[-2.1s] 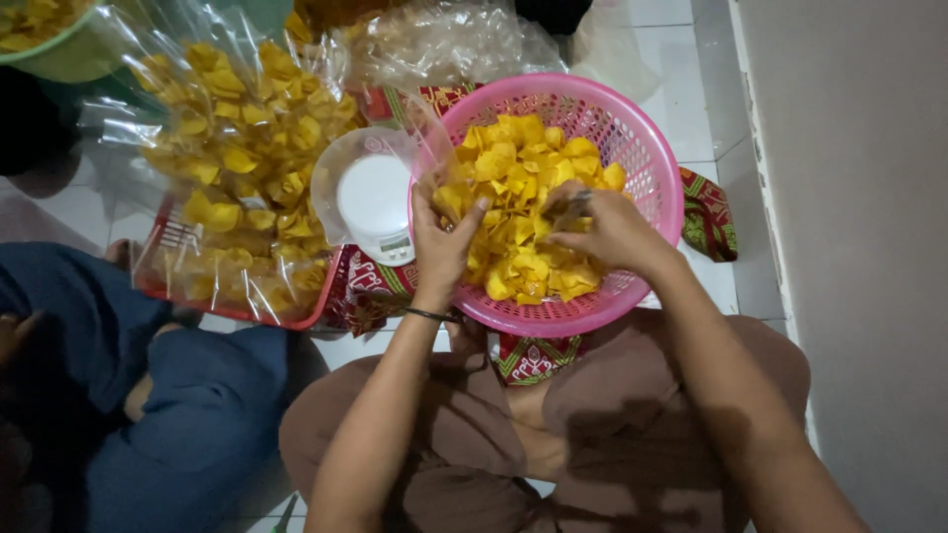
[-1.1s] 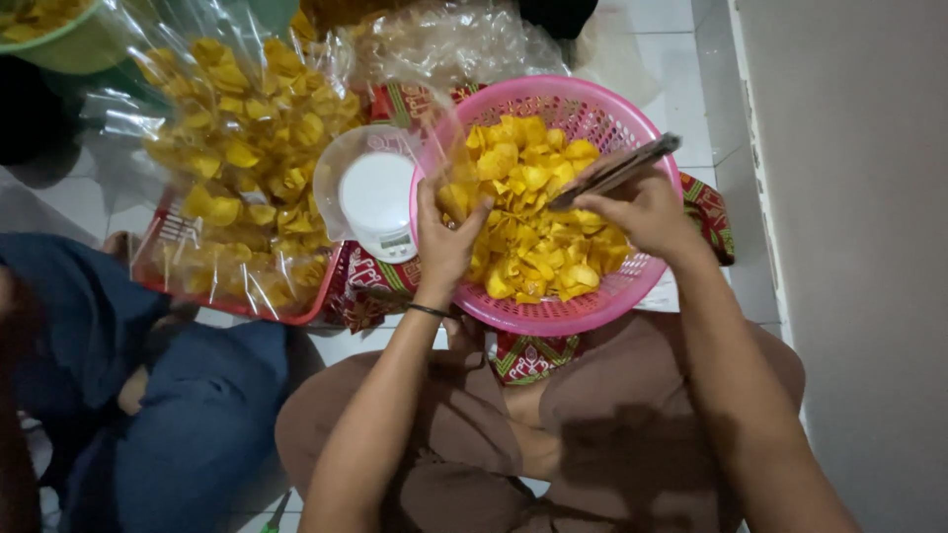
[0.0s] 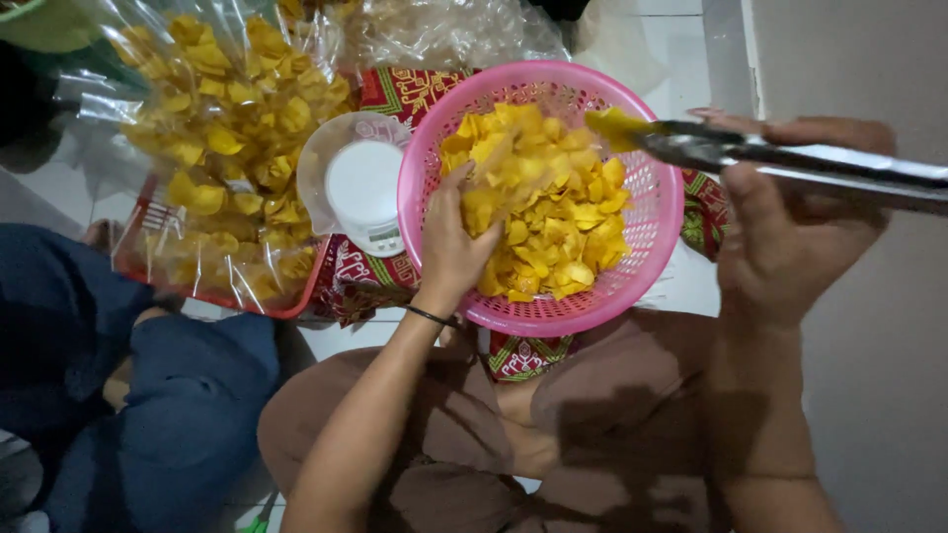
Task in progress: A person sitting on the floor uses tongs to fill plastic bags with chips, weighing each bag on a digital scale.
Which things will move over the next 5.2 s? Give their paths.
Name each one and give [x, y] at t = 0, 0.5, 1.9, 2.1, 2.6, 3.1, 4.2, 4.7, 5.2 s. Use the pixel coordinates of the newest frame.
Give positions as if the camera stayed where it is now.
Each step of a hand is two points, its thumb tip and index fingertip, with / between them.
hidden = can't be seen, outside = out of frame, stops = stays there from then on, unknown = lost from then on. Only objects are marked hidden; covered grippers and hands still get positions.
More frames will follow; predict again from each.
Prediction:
metal tongs: [792, 157] [788, 178] [817, 177] [766, 182] [731, 192] [742, 198] [764, 138] [604, 195] [601, 191]
clear plastic bag with chips: [501, 178] [502, 175] [513, 177] [523, 181] [525, 180] [517, 178] [375, 180] stops
left hand: [498, 220]/[467, 164] [504, 217]/[468, 163] [506, 224]/[475, 168] [508, 227]/[482, 168] [511, 227]/[480, 168] [511, 228]/[479, 170] [319, 184]/[299, 189] [399, 260]/[354, 240] [399, 255]/[362, 243]
right hand: [728, 161]/[796, 131] [689, 185]/[789, 126] [736, 175]/[809, 145] [656, 177]/[724, 140] [627, 194]/[699, 149] [634, 207]/[714, 140] [683, 148]/[741, 104] [576, 237]/[585, 182] [575, 235]/[582, 178]

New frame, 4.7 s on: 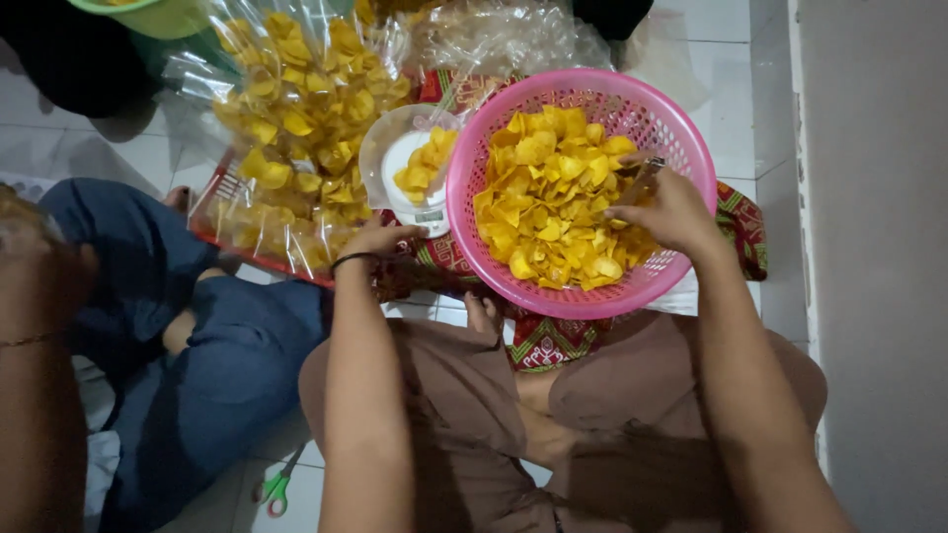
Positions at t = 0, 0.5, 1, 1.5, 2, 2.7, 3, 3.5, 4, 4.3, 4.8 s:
metal tongs: [637, 182] [634, 179] [635, 179] [632, 180] [632, 179] [563, 227] [580, 198] [548, 219] [577, 193] [671, 146] [762, 120]
clear plastic bag with chips: [428, 160] [428, 160] [428, 160] [428, 160] [428, 160] [428, 160] [428, 160] [424, 131] [407, 102] [400, 84] [552, 132]
left hand: [436, 235]/[396, 216] [437, 230]/[403, 219] [434, 230]/[395, 214] [445, 227]/[397, 212] [447, 224]/[410, 199] [435, 242]/[414, 253] [399, 166]/[378, 144] [425, 154]/[400, 109] [417, 134]/[384, 104] [436, 101]/[388, 82] [551, 182]/[536, 132]
right hand: [606, 220]/[620, 170] [605, 219]/[617, 167] [605, 217]/[620, 163] [607, 218]/[620, 164] [607, 217]/[621, 163] [553, 265]/[559, 208] [557, 230]/[576, 206] [538, 259]/[557, 226] [548, 233]/[555, 211] [604, 179]/[622, 137] [716, 124]/[733, 107]

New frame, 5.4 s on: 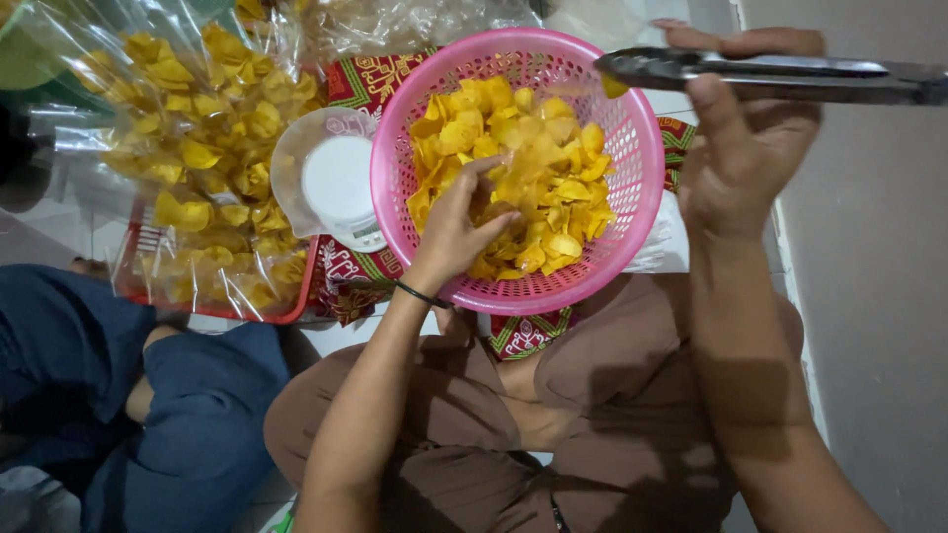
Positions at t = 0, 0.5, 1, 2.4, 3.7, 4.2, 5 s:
metal tongs: [770, 76] [762, 71] [533, 185] [727, 126] [594, 122] [605, 111] [637, 111]
clear plastic bag with chips: [526, 160] [511, 151] [454, 148] [522, 169] [453, 152] [452, 154] [469, 153]
left hand: [514, 217]/[499, 159] [511, 213]/[492, 163] [467, 174]/[429, 132] [513, 221]/[505, 183] [468, 182]/[448, 153] [466, 184]/[447, 153] [473, 189]/[453, 159]
right hand: [681, 85]/[744, 45] [675, 85]/[733, 40] [513, 241]/[524, 192] [630, 138]/[698, 100] [546, 165]/[558, 117] [557, 144]/[561, 112] [574, 133]/[589, 103]

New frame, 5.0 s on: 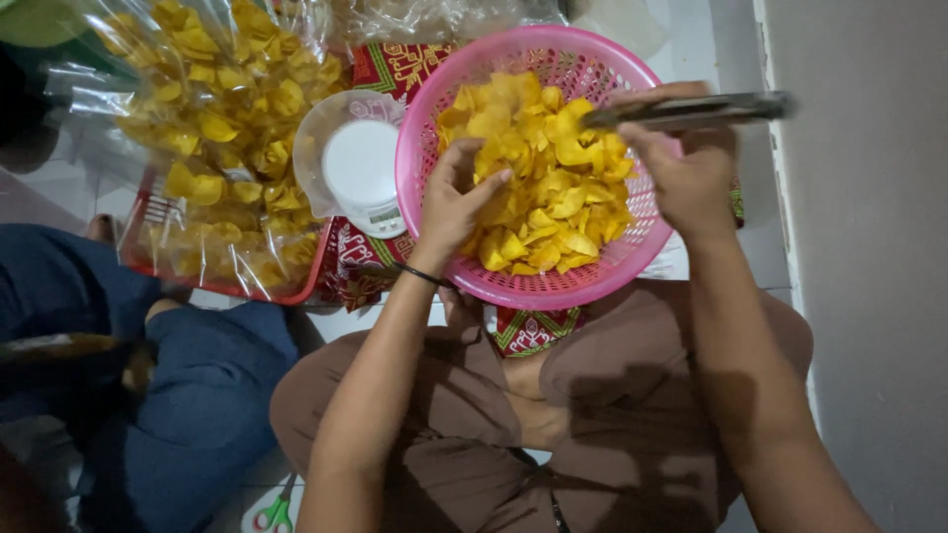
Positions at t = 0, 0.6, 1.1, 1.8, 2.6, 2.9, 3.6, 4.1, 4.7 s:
metal tongs: [689, 110] [740, 155] [789, 129] [700, 113] [697, 107] [703, 106] [704, 101] [696, 98] [579, 162]
clear plastic bag with chips: [504, 141] [537, 151] [533, 152] [173, 160] [317, 135] [373, 141] stops
left hand: [505, 177]/[487, 145] [535, 206]/[527, 169] [533, 204]/[520, 165] [172, 172]/[136, 176] [312, 126]/[272, 120] [319, 139]/[302, 135] [394, 226]/[356, 217] [399, 224]/[376, 200] [368, 211]/[351, 206]
right hand: [620, 127]/[641, 97] [638, 151]/[694, 119] [705, 114]/[786, 84] [633, 122]/[677, 85] [625, 119]/[667, 77] [634, 114]/[677, 77] [637, 109]/[683, 73] [633, 116]/[669, 78] [570, 205]/[573, 142]

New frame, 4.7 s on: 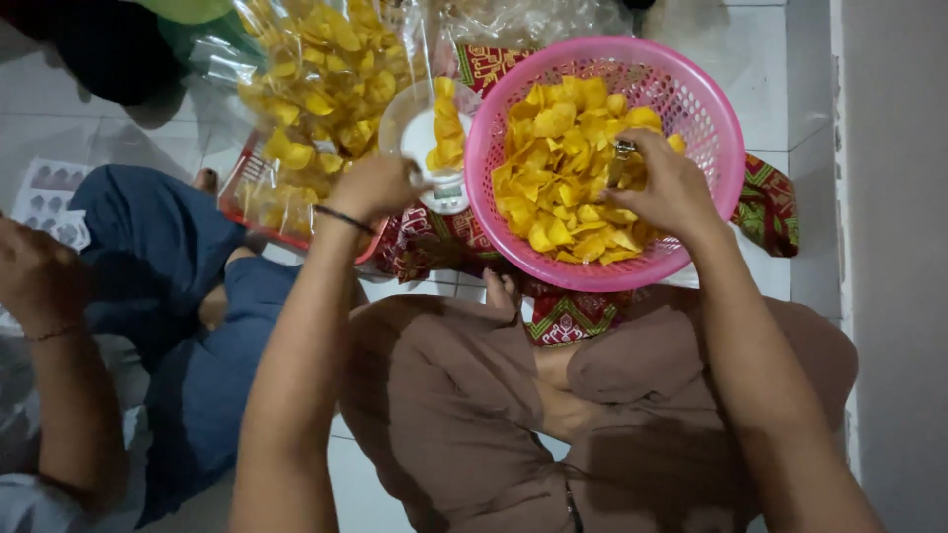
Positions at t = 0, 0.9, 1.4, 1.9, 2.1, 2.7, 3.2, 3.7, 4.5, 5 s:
metal tongs: [622, 163] [625, 163] [626, 163] [662, 144] [659, 143] [605, 208] [643, 191] [690, 133] [734, 162] [706, 162]
clear plastic bag with chips: [444, 126] [251, 93] [268, 100] hidden hidden hidden hidden hidden hidden hidden
left hand: [426, 185]/[412, 181] [256, 112]/[263, 106] [247, 150]/[270, 146] [580, 219]/[546, 85] [609, 215]/[600, 118] [603, 162]/[629, 151] [621, 241]/[635, 183] [655, 186]/[646, 179] [502, 189]/[503, 177] [523, 195]/[527, 187]
right hand: [609, 202]/[619, 144] [609, 207]/[620, 140] [605, 208]/[619, 145] [605, 200]/[636, 100] [628, 188]/[652, 117] [655, 208]/[617, 177] [669, 131]/[658, 99] [639, 208]/[681, 95] [723, 189]/[732, 189] [682, 188]/[699, 206]

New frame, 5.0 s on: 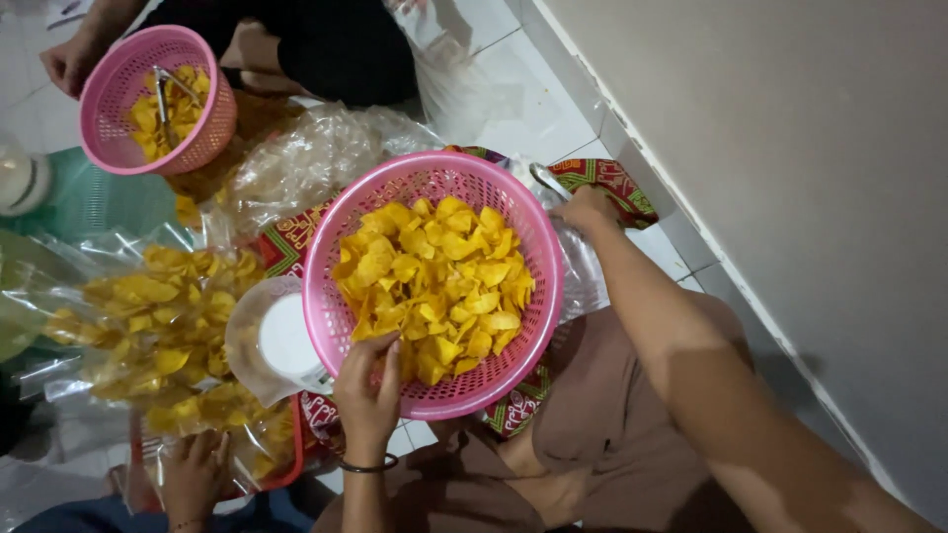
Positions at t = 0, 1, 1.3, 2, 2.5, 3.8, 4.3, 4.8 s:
metal tongs: [551, 184] [525, 169] [525, 131] [503, 174] [528, 159] [524, 152] [449, 208] [445, 294]
empty clear plastic bag: hidden hidden [574, 210] [469, 256] [414, 261] [385, 244] [354, 301] [359, 321]
left hand: [396, 348]/[395, 338] [406, 349]/[402, 340] [401, 347]/[402, 339] [476, 295]/[432, 243] [357, 271]/[356, 251] [294, 302]/[312, 266] [348, 288]/[345, 260] [362, 286]/[348, 259]
right hand: [548, 215]/[573, 218] [559, 187]/[551, 194] [550, 166]/[552, 159] [466, 214]/[475, 202] [479, 204]/[505, 216] [484, 198]/[483, 189] [458, 266]/[454, 218] [471, 290]/[462, 259]

